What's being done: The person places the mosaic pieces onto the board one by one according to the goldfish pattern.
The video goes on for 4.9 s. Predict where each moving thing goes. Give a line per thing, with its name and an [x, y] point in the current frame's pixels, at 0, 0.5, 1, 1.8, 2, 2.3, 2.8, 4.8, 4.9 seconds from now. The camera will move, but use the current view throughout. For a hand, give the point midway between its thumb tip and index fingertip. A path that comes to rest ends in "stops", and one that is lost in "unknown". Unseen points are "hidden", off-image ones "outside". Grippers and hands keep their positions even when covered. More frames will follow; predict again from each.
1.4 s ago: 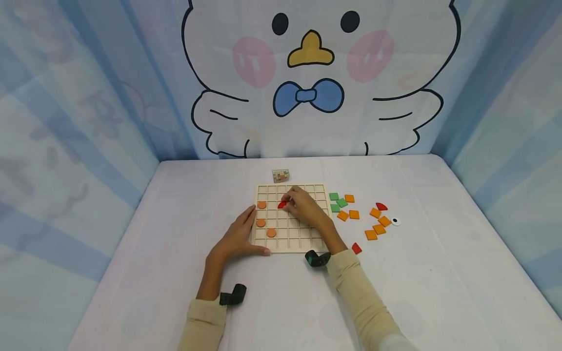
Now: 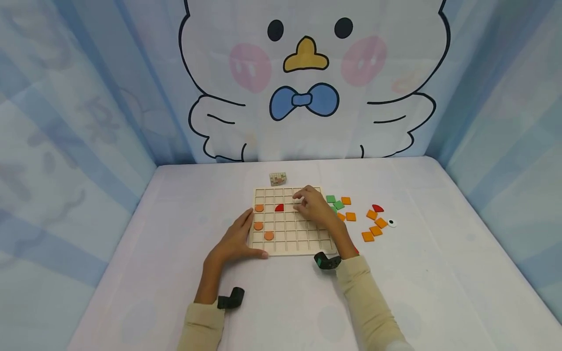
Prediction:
orange square mosaic piece: [342, 217] [342, 217] [342, 217] [341, 218] [341, 217] [341, 218] [332, 215] [279, 215] [279, 215]
right hand: [295, 202] [319, 201] [336, 206] [339, 216] [339, 217] [339, 218] [331, 216] [279, 215] [279, 215]

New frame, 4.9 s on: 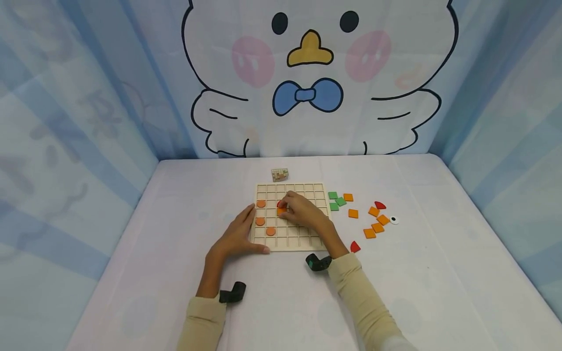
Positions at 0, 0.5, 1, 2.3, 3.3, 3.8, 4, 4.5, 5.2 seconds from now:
round white eye mosaic piece: [393, 219] [393, 219] [393, 219] hidden [395, 220] [394, 217] [394, 218] [390, 214] [355, 210]
right hand: [281, 212] [281, 212] [284, 210] [347, 202] [392, 218] [392, 216] [393, 217] [389, 215] [356, 210]

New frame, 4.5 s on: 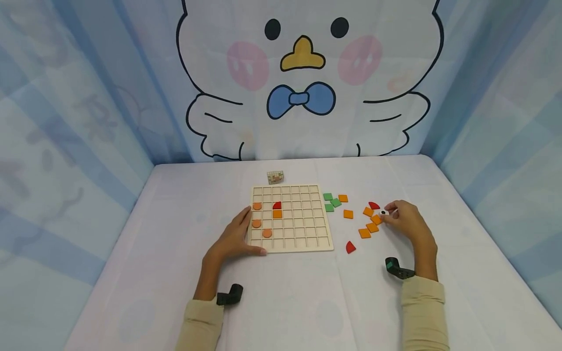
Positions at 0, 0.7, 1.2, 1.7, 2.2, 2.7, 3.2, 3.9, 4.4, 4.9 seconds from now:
round white eye mosaic piece: [384, 214] [349, 210] [324, 213] [302, 217] [286, 219] [277, 222] stops
right hand: [383, 215] [350, 210] [324, 213] [303, 217] [288, 220] [278, 222] stops

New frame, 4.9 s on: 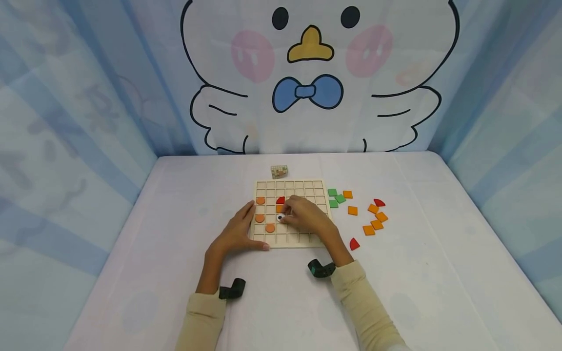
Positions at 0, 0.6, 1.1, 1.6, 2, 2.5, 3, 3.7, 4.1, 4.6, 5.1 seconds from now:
red quarter-circle mosaic piece: [354, 244] [354, 244] [354, 244] [354, 244] [355, 242] [351, 235] [349, 230] [344, 229] stops
right hand: [284, 217] [299, 214] [321, 217] [345, 236] [354, 243] [351, 235] [349, 232] stops

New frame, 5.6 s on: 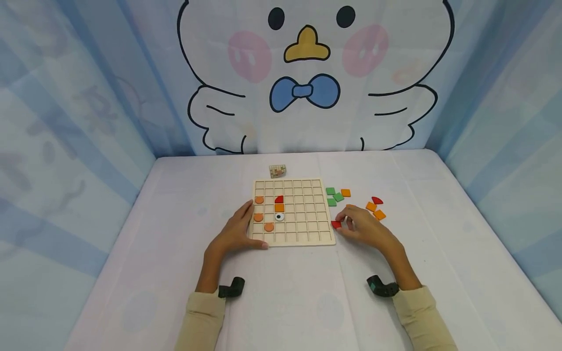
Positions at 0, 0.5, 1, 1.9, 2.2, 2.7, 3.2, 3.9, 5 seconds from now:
red quarter-circle mosaic piece: [336, 224] [315, 225] [296, 226] [280, 225] stops
right hand: [338, 226] [317, 226] [297, 227] [282, 225] [282, 226] [282, 226] [283, 226] [307, 212] [350, 210]

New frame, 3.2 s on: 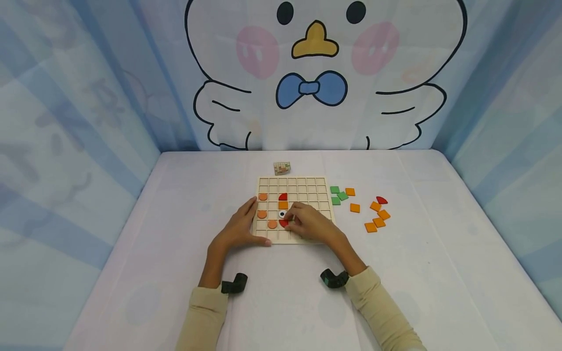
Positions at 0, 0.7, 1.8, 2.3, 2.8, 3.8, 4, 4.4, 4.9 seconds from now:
orange square mosaic piece: [355, 208] [355, 208] [354, 208] [353, 209] [344, 206] [306, 206] [300, 205] [293, 205] [293, 206]
right hand: [286, 224] [311, 211] [354, 209] [352, 209] [343, 206] [306, 205] [301, 205] [294, 206] [293, 206]

